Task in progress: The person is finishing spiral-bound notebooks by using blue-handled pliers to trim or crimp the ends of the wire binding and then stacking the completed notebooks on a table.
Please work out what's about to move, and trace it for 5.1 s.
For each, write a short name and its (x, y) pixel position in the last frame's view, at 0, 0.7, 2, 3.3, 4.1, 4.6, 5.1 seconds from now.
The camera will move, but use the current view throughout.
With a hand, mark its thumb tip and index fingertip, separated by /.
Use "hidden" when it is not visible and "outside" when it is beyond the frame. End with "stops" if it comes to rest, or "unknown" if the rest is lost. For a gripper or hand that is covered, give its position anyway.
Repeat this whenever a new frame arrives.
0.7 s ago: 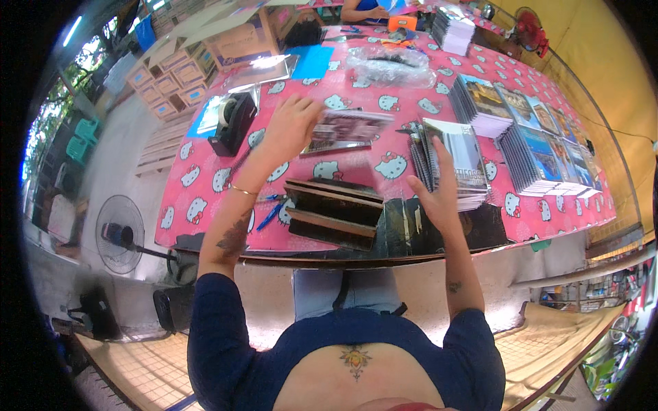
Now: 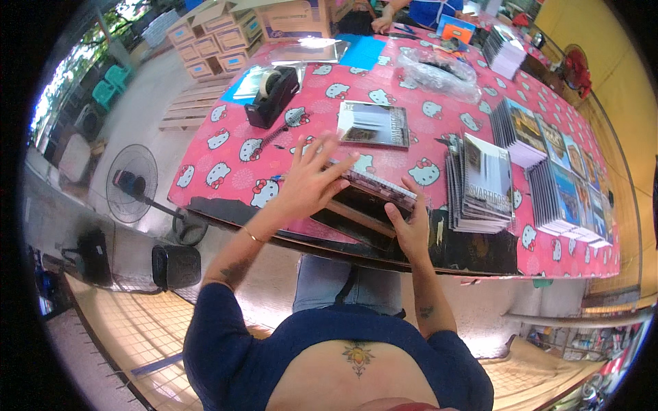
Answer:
notebook with grey architectural photo cover: (372, 188) (392, 191) (389, 189) (387, 184) (391, 192) (386, 194) (376, 186)
thin spiral binding wire: hidden hidden (314, 165) (332, 161) (348, 171) (352, 176) (357, 171)
left hand: (340, 168)/(344, 148) (293, 117)/(291, 110) (367, 183)/(349, 138) (380, 182)/(365, 134) (396, 184)/(389, 138) (396, 208)/(399, 163) (403, 206)/(408, 159)
right hand: (389, 203)/(407, 178) (414, 205)/(444, 181) (373, 177)/(368, 169) (387, 187)/(387, 173) (410, 198)/(425, 183) (405, 205)/(403, 193) (397, 203)/(393, 195)

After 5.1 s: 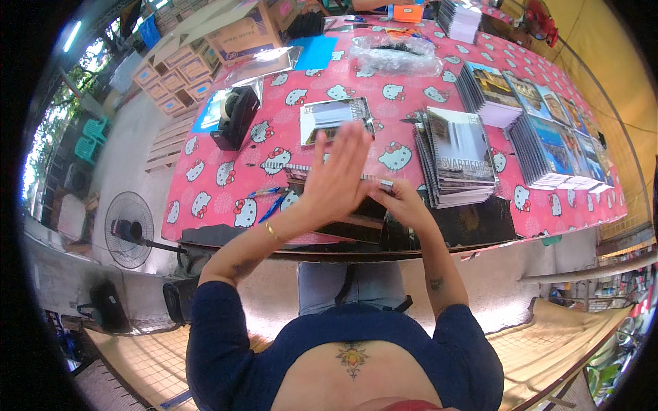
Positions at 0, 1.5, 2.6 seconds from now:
notebook with grey architectural photo cover: (344, 182) (408, 124) (463, 140)
notebook with grey architectural photo cover: (336, 121) (336, 121) (362, 175)
thin spiral binding wire: (321, 173) (408, 104) (429, 138)
left hand: (376, 195)/(368, 148) (307, 95)/(311, 86) (328, 161)/(338, 150)
right hand: (370, 194)/(364, 187) (457, 161)/(449, 132) (376, 193)/(385, 168)

